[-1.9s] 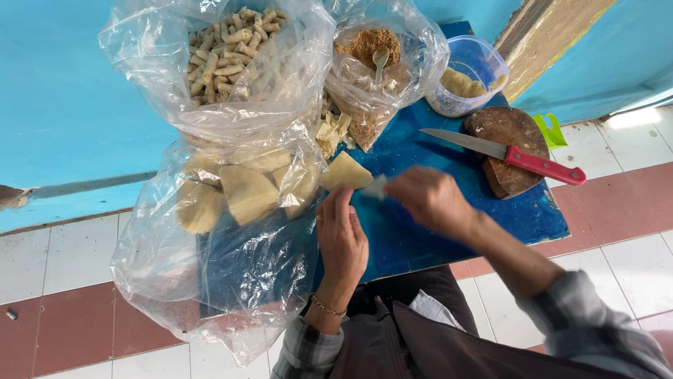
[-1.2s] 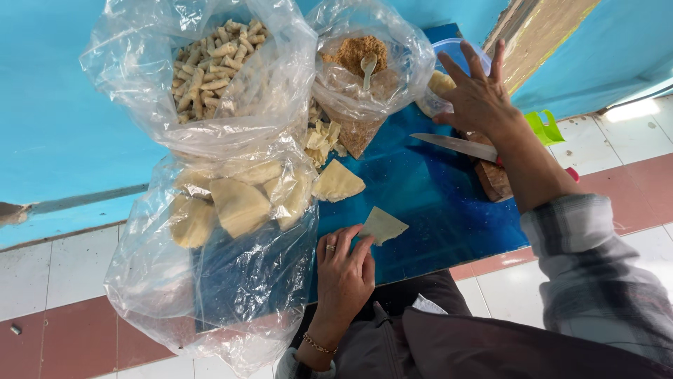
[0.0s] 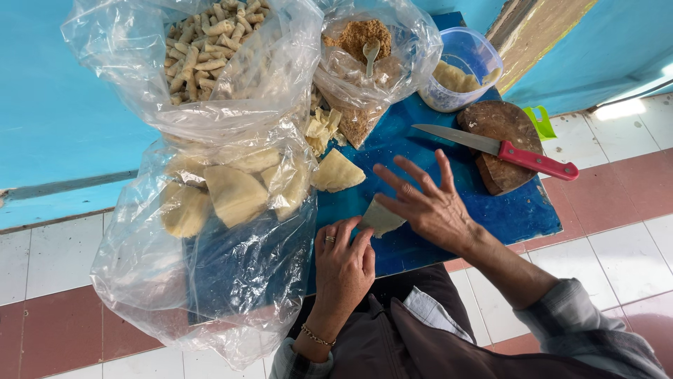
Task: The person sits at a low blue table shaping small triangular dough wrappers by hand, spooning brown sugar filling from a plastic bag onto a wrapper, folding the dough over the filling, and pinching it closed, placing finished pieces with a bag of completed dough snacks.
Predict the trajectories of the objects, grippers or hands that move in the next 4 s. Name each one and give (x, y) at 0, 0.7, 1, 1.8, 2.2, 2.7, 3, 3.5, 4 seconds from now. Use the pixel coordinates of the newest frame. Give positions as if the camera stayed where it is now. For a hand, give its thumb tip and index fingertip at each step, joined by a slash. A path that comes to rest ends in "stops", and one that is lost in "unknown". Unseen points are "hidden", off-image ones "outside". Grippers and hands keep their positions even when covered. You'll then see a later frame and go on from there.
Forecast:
small white plastic spoon: (370, 57) (370, 57) (370, 57) (370, 57) (370, 57) (364, 53) (359, 51) (376, 51) (409, 141)
right hand: (403, 211)/(378, 201) (434, 107)/(435, 78) (430, 113)/(438, 85) (405, 211)/(377, 199) (393, 142)/(379, 133) (369, 54)/(374, 54) (380, 45)/(370, 46) (398, 54)/(389, 49) (443, 144)/(432, 140)

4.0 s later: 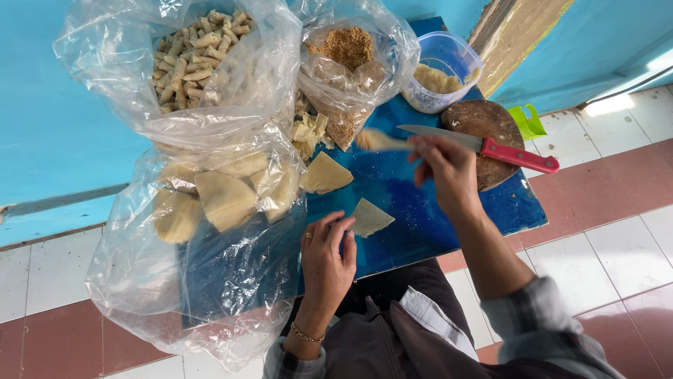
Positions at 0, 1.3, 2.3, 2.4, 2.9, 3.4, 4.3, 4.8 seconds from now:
small white plastic spoon: (390, 143) (400, 151) (351, 68) stops
left hand: (350, 233)/(350, 219) (361, 229)/(359, 214) (351, 220)/(348, 219) (353, 220)/(350, 216) (362, 233)/(359, 217) (361, 222)/(361, 214) (361, 214)/(357, 211) (360, 215)/(359, 211)
right hand: (423, 145)/(412, 142) (444, 147)/(435, 142) (390, 210)/(397, 201) (390, 214)/(395, 203) (381, 222)/(384, 207) (372, 225)/(370, 209) stops

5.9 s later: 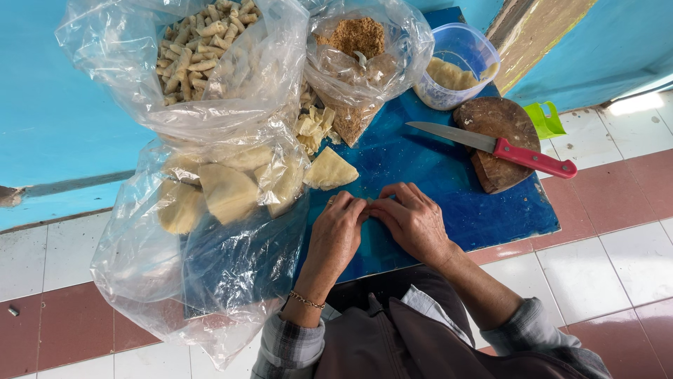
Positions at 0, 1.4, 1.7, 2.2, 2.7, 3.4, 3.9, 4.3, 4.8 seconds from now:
thin triangular dough wrapper: (367, 207) (351, 230) hidden hidden hidden hidden hidden hidden hidden
small stack of triangular dough wrappers: (330, 171) (330, 171) (330, 171) (330, 171) (338, 171) (348, 198) (352, 339) (346, 334) (342, 341)
left hand: (363, 215)/(364, 205) (347, 219)/(345, 230) (311, 235)/(329, 240) (316, 240)/(319, 232) (329, 175)/(320, 166) (352, 215)/(337, 206) (343, 346)/(335, 326) (337, 345)/(330, 327) (334, 352)/(324, 337)
right hand: (373, 212)/(375, 204) (360, 234)/(357, 218) (313, 200)/(300, 171) (330, 159)/(329, 151) (397, 192)/(390, 176) (370, 206)/(370, 155) (327, 326)/(299, 266) (292, 244)/(305, 178) (282, 208)/(321, 149)

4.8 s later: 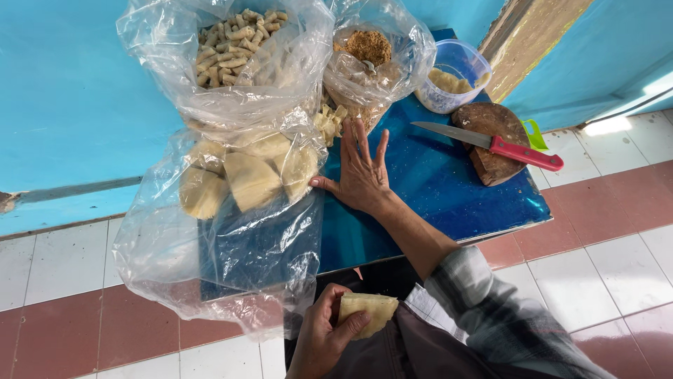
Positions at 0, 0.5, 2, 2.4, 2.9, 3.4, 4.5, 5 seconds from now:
small stack of triangular dough wrappers: (367, 313) (364, 305) (370, 200) (368, 197) stops
left hand: (367, 311)/(354, 301) (366, 302)/(355, 292) (375, 189)/(364, 183) (371, 186)/(363, 169) (365, 193)/(355, 165) (349, 205)/(349, 185) outside (406, 52)/(408, 49)
right hand: (311, 186)/(346, 134) (357, 272)/(348, 206) (369, 105)/(360, 87) (390, 192)/(410, 140) (387, 189)/(398, 142) (403, 164)/(381, 150) (385, 58)/(379, 49) (423, 149)/(405, 129)

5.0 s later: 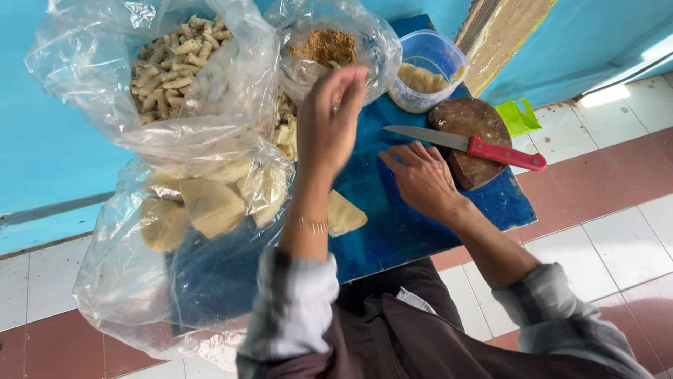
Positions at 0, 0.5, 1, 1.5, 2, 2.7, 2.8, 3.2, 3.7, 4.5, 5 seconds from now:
thin triangular dough wrapper: hidden hidden hidden hidden hidden (328, 176) (329, 175) (350, 129) (364, 224) stops
small stack of triangular dough wrappers: (343, 215) (343, 215) (339, 214) (318, 146) (318, 182) stops
left hand: (360, 81)/(365, 74) (326, 236)/(318, 211) (321, 229)/(311, 204) (308, 222)/(303, 205) (309, 223)/(309, 209) (335, 221)/(326, 194) (335, 219)/(327, 192) (333, 219)/(323, 193) (345, 250)/(349, 234) stops
right hand: (397, 170)/(376, 150) (363, 217)/(356, 204) (344, 238)/(340, 215) (329, 163)/(328, 149) (324, 186)/(322, 178) (317, 172)/(321, 167) (318, 170)/(321, 166) (359, 137)/(360, 137) (414, 165)/(404, 150) (400, 110)/(420, 68) (371, 231)/(357, 210)

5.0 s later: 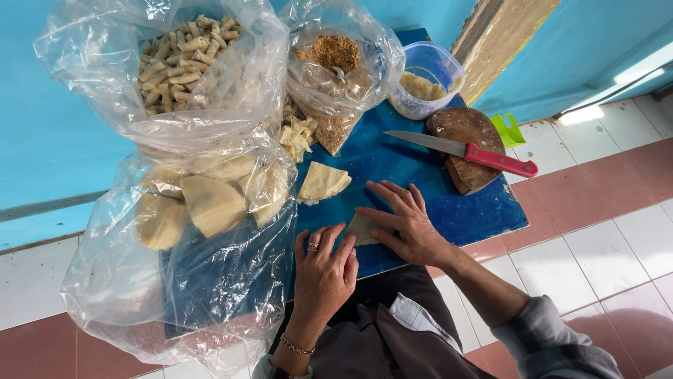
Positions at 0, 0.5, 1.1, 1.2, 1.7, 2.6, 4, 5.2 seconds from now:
small white plastic spoon: (339, 74) (339, 74) (339, 74) (339, 74) (335, 68) (330, 59) (387, 222) (388, 221)
left hand: (351, 252)/(352, 234) (351, 253)/(351, 237) (351, 253)/(351, 237) (350, 253)/(350, 235) (350, 250)/(351, 237) (348, 250)/(348, 236) (366, 242)/(356, 209) (356, 241)/(351, 225)
right hand: (373, 235)/(359, 213) (367, 248)/(358, 212) (369, 238)/(362, 211) (369, 252)/(362, 224) (339, 76)/(341, 67) (345, 55)/(338, 55) (420, 227)/(407, 221) (421, 221)/(410, 216)

